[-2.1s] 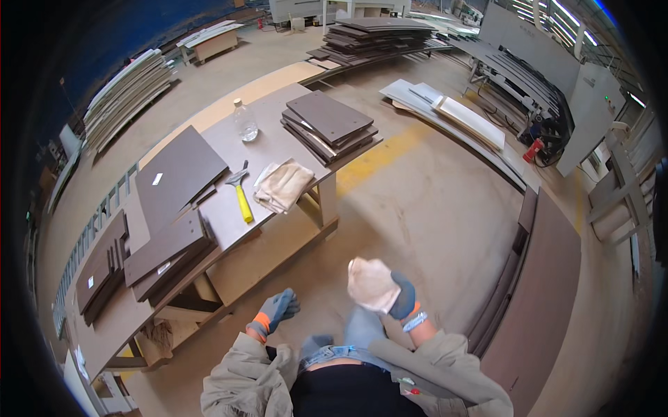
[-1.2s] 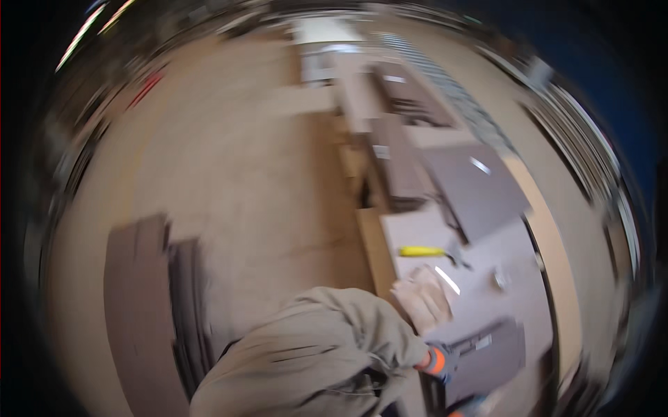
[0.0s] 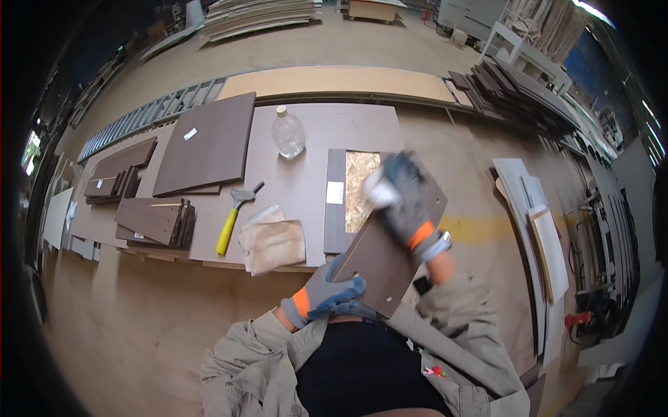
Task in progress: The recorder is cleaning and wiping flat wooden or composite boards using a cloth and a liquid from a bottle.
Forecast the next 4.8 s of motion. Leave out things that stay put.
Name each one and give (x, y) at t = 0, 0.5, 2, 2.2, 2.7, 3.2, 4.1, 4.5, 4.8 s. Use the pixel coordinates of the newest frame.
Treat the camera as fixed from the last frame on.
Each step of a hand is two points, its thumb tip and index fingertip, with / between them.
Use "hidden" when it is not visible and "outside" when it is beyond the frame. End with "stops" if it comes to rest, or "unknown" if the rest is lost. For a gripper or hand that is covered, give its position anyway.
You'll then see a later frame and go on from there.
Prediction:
beige wiping cloth: (382, 188) (378, 192) (450, 289) (449, 283) (447, 266) (443, 246) (381, 209) (349, 211) (323, 212)
brown drilled board with groove: (388, 242) (370, 226) (444, 240) (453, 231) (474, 252) (398, 227) (372, 198) stops
brown board with chipboard recess: (353, 193) (353, 193) (353, 193) (353, 193) (352, 207) (313, 227) (315, 213) (330, 193) (292, 179)
left hand: (361, 283)/(366, 263) (328, 277)/(337, 262) (414, 265)/(412, 254) (411, 255)/(403, 243) (318, 229)/(316, 229) (278, 275)/(277, 258) (274, 274)/(276, 261) (259, 261)/(271, 230) (310, 264)/(314, 242)
right hand: (381, 203)/(381, 169) (383, 223)/(385, 197) (475, 257)/(460, 243) (467, 259)/(449, 245) (490, 278)/(479, 263) (427, 240)/(420, 230) (367, 205)/(360, 193) (376, 216)/(381, 187) (337, 162)/(319, 145)

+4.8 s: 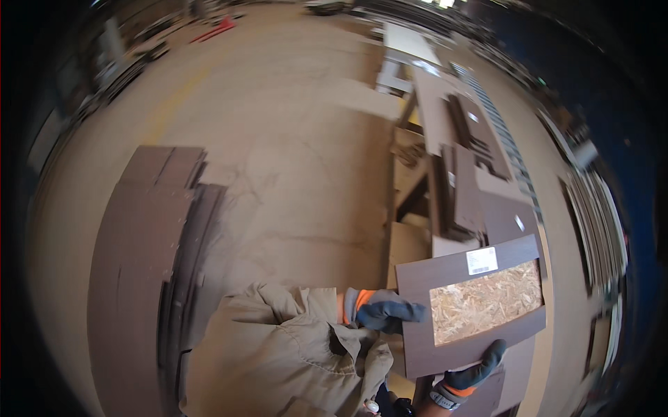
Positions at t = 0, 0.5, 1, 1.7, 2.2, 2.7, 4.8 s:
beige wiping cloth: (439, 334) (440, 293) (412, 258) (400, 276) (384, 298) (461, 336) (484, 409)
brown board with chipboard recess: (475, 304) (237, 219) (345, 211) (368, 285) (441, 232) (483, 256) (454, 235)
left hand: (394, 315)/(416, 322) (219, 241)/(225, 232) (289, 232)/(304, 219) (335, 200)/(344, 216) (366, 189)/(386, 193) (394, 214)/(413, 212) (423, 214)/(440, 236)
right hand: (486, 349)/(502, 331) (470, 283)/(451, 263) (437, 252)/(421, 241) (336, 315)/(346, 277) (428, 312)/(433, 274) (499, 342)/(507, 326) (437, 390)/(462, 404)

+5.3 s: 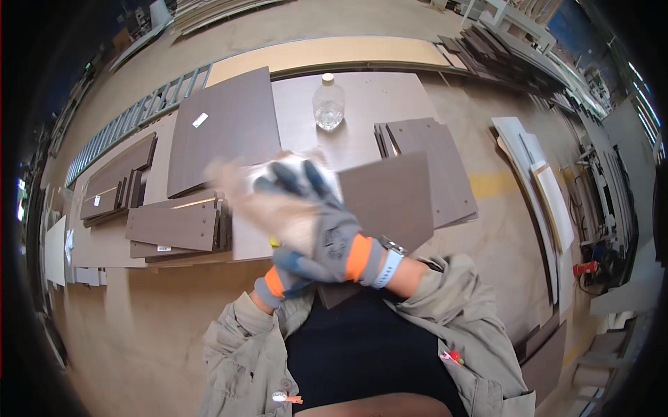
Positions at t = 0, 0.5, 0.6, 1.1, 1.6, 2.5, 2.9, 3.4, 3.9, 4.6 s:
beige wiping cloth: (277, 198) (390, 154) (332, 187) (393, 183) (399, 188) (319, 203) (325, 153) (441, 167) (513, 208) (480, 208)
brown board with chipboard recess: (365, 208) (350, 173) (361, 155) (365, 172) (362, 175) (363, 164) (377, 169) (345, 171) (326, 199) (333, 197)
left hand: (321, 261)/(320, 236) (314, 199)/(323, 179) (311, 194)/(320, 176) (323, 177)/(336, 167) (326, 176)/(342, 171) (305, 182)/(323, 179) (315, 192)/(337, 170) (292, 191)/(301, 183) (313, 243)/(331, 217) (304, 238)/(294, 223)
right hand: (285, 243)/(267, 186) (365, 186)/(374, 156) (328, 228)/(329, 187) (372, 214)/(379, 174) (381, 229)/(381, 192) (318, 247)/(312, 203) (318, 185)/(302, 163) (459, 161)/(443, 155) (539, 219)/(523, 202) (469, 192)/(464, 189)

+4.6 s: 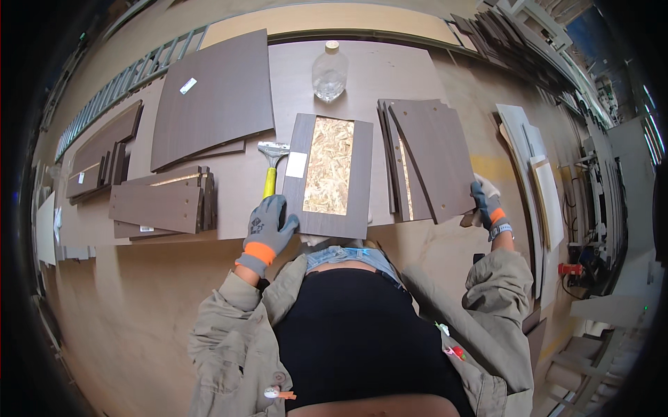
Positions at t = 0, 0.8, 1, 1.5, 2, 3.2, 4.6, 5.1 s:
beige wiping cloth: (480, 203) (478, 224) (477, 232) (393, 228) (425, 157) (404, 131) (470, 220) (509, 237)
brown drilled board with groove: (436, 158) (440, 171) (443, 177) (342, 159) (299, 189) (311, 187) (320, 183) (339, 167)
brown board with chipboard recess: (328, 175) (331, 175) (289, 164) stops
left hand: (294, 218)/(284, 201) (306, 205)/(297, 185) (326, 202)/(321, 186) (359, 143)/(381, 155) (338, 162)/(363, 184) (273, 229)/(277, 230) (295, 190)/(301, 170) (347, 165)/(341, 146)
right hand: (471, 185)/(466, 180) (473, 203)/(470, 204) (479, 206)/(476, 214) (368, 261)/(377, 241) (436, 169)/(426, 151) (384, 147)/(377, 126) (506, 233)/(488, 206) (534, 247)/(522, 222)

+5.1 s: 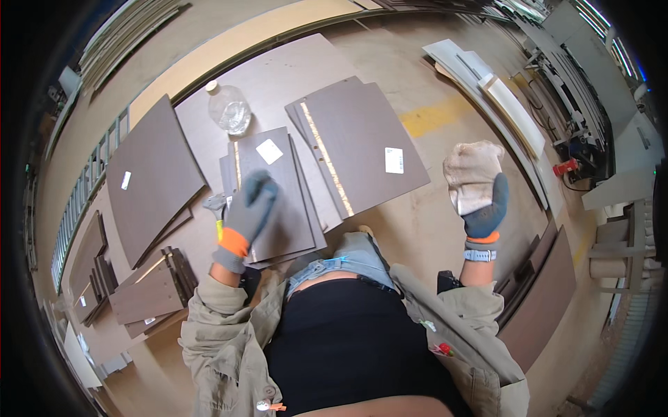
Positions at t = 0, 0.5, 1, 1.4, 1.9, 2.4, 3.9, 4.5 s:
beige wiping cloth: (472, 177) (315, 158) (329, 168) (377, 165) (361, 120) (458, 132) (379, 111) (443, 124)
brown drilled board with groove: (360, 148) (353, 150) (352, 149) (350, 152) (347, 159) (334, 142) (343, 147) (332, 104)
left hand: (273, 190)/(263, 173) (345, 210)/(330, 213) (335, 207)/(330, 209) (323, 186)/(319, 202) (319, 191)/(317, 206) (304, 177)/(299, 192) (313, 194)/(312, 202) (298, 133)/(284, 140)
right hand: (503, 176)/(479, 155) (317, 179)/(299, 154) (346, 178)/(323, 166) (395, 184)/(370, 163) (369, 144)/(356, 120) (480, 124)/(459, 119) (390, 82)/(369, 89) (468, 112)/(442, 110)

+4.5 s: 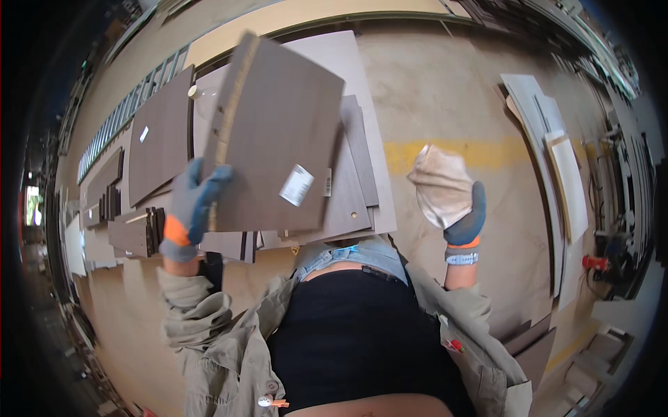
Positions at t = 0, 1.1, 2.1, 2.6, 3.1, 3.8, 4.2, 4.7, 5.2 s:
beige wiping cloth: (440, 186) (337, 116) (367, 153) (328, 107) (423, 100) (189, 230) (160, 366) (213, 413) (196, 397)
brown drilled board with groove: (273, 141) (308, 179) (316, 171) (314, 177) (305, 171) (183, 319) (201, 406) outside outside
left hand: (224, 170)/(221, 168) (295, 217)/(294, 220) (277, 215)/(292, 219) (292, 231)/(287, 219) (278, 210)/(295, 214) (204, 376)/(205, 367) outside outside outside
right hand: (479, 183)/(449, 167) (324, 122)/(333, 104) (359, 186)/(356, 150) (324, 131)/(326, 109) (439, 79)/(411, 80) (212, 256)/(197, 236) (165, 371)/(172, 372) outside (189, 398)/(196, 396)

